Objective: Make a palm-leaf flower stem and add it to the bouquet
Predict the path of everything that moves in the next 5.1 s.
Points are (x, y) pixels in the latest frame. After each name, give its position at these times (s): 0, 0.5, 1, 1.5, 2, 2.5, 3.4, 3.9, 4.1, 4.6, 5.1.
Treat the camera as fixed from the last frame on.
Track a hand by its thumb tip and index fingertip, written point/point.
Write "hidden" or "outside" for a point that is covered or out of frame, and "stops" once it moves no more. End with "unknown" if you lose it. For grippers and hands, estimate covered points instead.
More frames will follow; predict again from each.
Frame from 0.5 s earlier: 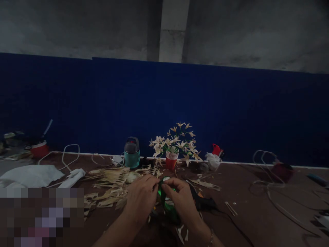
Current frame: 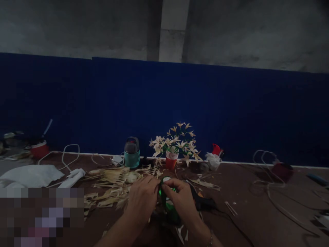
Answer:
palm-leaf flower stem: (157, 187) (158, 187) (158, 187) (157, 191) (155, 195) (155, 195) (155, 196) (154, 198) (142, 203) (139, 209) (130, 237)
shiny green ribbon: (162, 195) (162, 195) (163, 195) (166, 193) (163, 193) (163, 193) (162, 195) (164, 193) (159, 188) (158, 190) (147, 199)
left hand: (156, 185)/(160, 188) (156, 185)/(159, 188) (155, 186)/(159, 191) (158, 186)/(165, 184) (158, 182)/(162, 183) (158, 183)/(162, 183) (157, 186)/(162, 188) (155, 183)/(157, 184) (154, 179)/(154, 182) (155, 181)/(154, 186) (139, 194)/(138, 195)
right hand: (164, 186)/(162, 188) (163, 186)/(162, 187) (162, 182)/(163, 186) (166, 180)/(166, 186) (162, 185)/(163, 185) (163, 185)/(165, 187) (162, 186)/(164, 188) (170, 185)/(166, 182) (175, 216)/(171, 219) (167, 220)/(162, 211) unknown

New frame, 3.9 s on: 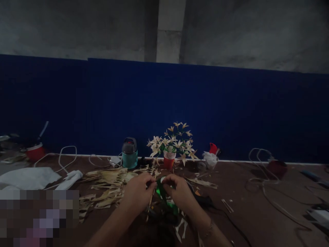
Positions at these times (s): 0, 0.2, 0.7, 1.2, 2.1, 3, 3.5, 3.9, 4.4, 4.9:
palm-leaf flower stem: (151, 198) (139, 203) (136, 209) (127, 236) (134, 234) (147, 239) (145, 244) outside outside (155, 241)
shiny green ribbon: (161, 192) (156, 188) (155, 189) (145, 198) (143, 199) (150, 203) (149, 205) (149, 207) (150, 206) (151, 204)
dark-handled scissors: hidden hidden hidden hidden (155, 232) (149, 222) (147, 217) (144, 214) (146, 216) (146, 217)
left hand: (152, 182)/(155, 183) (152, 179)/(152, 182) (152, 181)/(151, 185) (137, 194)/(136, 194) (135, 197)/(135, 193) (140, 205)/(135, 203) (140, 206)/(135, 203) (140, 208)/(135, 204) (140, 208)/(136, 203) (141, 207)/(136, 206)
right hand: (167, 184)/(164, 182) (173, 215)/(168, 218) (165, 219)/(160, 210) unknown

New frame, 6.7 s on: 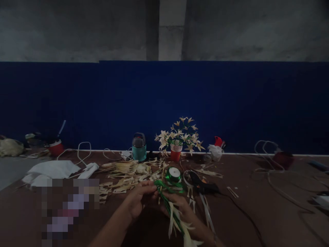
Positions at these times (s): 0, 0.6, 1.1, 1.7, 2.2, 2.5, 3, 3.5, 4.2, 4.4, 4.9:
palm-leaf flower stem: (173, 213) (170, 216) (169, 216) (170, 219) (168, 217) (163, 220) (151, 226) (142, 183) (161, 153) (162, 153) (160, 157)
shiny green ribbon: (166, 187) (166, 187) (166, 187) (168, 187) (173, 184) (173, 184) (173, 184) hidden hidden hidden hidden
dark-handled scissors: (161, 196) (162, 197) (163, 197) (166, 198) (173, 194) (169, 199) (165, 203) (166, 202) stops
left hand: (157, 189)/(151, 189) (157, 190)/(151, 190) (157, 191)/(151, 189) (158, 193)/(153, 191) (156, 191)/(152, 188) (156, 191)/(156, 186) (157, 188)/(153, 192) (160, 180)/(161, 195) (163, 176)/(159, 181) (165, 183)/(160, 186) (163, 182)/(159, 187)
right hand: (163, 210)/(155, 197) (161, 208)/(155, 194) (162, 207)/(156, 193) (161, 206)/(156, 194) (168, 199)/(167, 191) (174, 208)/(166, 195) (173, 200)/(167, 193) (163, 185)/(160, 189) (164, 176)/(162, 174) (161, 170)/(162, 174) (160, 174)/(163, 178)

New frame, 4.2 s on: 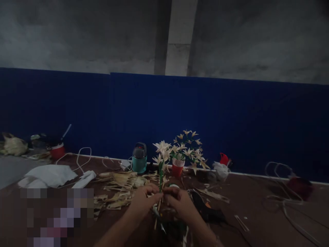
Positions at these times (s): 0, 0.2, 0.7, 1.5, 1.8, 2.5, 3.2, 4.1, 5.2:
palm-leaf flower stem: (161, 168) (162, 169) (160, 173) (165, 175) (165, 175) (164, 175) (165, 176) (165, 177) (155, 181)
left hand: (163, 196)/(157, 201) (164, 206)/(158, 209) (161, 204)/(157, 209) (165, 207)/(160, 210) (165, 205)/(160, 211) (161, 201)/(158, 208) (162, 207)/(158, 214) (161, 207)/(159, 213) (155, 172)/(151, 175)
right hand: (163, 196)/(161, 193) (160, 190)/(162, 194) (159, 193)/(162, 199) (166, 190)/(166, 188) (166, 188)/(167, 187) (161, 192)/(164, 192) (168, 182)/(167, 181) (168, 185)/(171, 188) (158, 195)/(157, 199)

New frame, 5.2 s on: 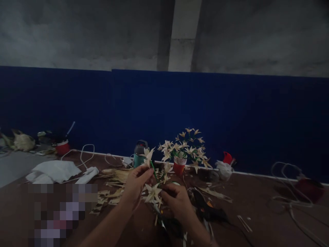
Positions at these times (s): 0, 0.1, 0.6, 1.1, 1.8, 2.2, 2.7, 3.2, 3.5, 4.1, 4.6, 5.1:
palm-leaf flower stem: (156, 178) (157, 178) (159, 175) (157, 177) (158, 177) (159, 175) (163, 171) (166, 170) (166, 170) (173, 173) (173, 173) (172, 169)
left hand: (155, 170)/(152, 173) (156, 168)/(152, 172) (156, 174)/(154, 177) (151, 165)/(151, 168) (156, 170)/(154, 168) (156, 171)/(155, 167) (161, 172)/(159, 173) (164, 181)/(165, 176) (166, 184)/(166, 178) (170, 186)/(169, 185) (174, 192)/(170, 194) (170, 185)/(170, 185)
right hand: (159, 192)/(158, 196) (159, 190)/(158, 194) (157, 190)/(161, 198) (158, 194)/(161, 197) (157, 197)/(163, 201) (158, 191)/(162, 199) (161, 188)/(161, 188) (165, 184)/(163, 188) (166, 185)/(164, 186) (182, 174)/(180, 175) (182, 177)/(188, 188) (194, 175)/(188, 175)

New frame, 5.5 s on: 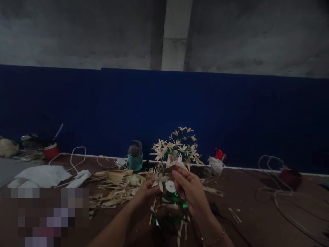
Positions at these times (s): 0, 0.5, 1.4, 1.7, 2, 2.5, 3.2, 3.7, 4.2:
palm-leaf flower stem: (164, 169) (168, 175) (231, 129) (197, 110) (194, 111) (180, 123) (174, 136) stops
left hand: (164, 186)/(166, 188) (167, 194)/(166, 202) (165, 186)/(165, 181) (161, 194)/(162, 188) (161, 196)/(166, 193) (160, 197)/(165, 193) (160, 198)/(166, 194) stops
right hand: (173, 171)/(169, 171) (174, 172)/(178, 186) (220, 135)/(219, 134) (198, 108)/(196, 111) (195, 108)/(193, 111) (181, 121)/(180, 125) (175, 135)/(176, 137) (175, 137)/(176, 136) (177, 138)/(178, 139)

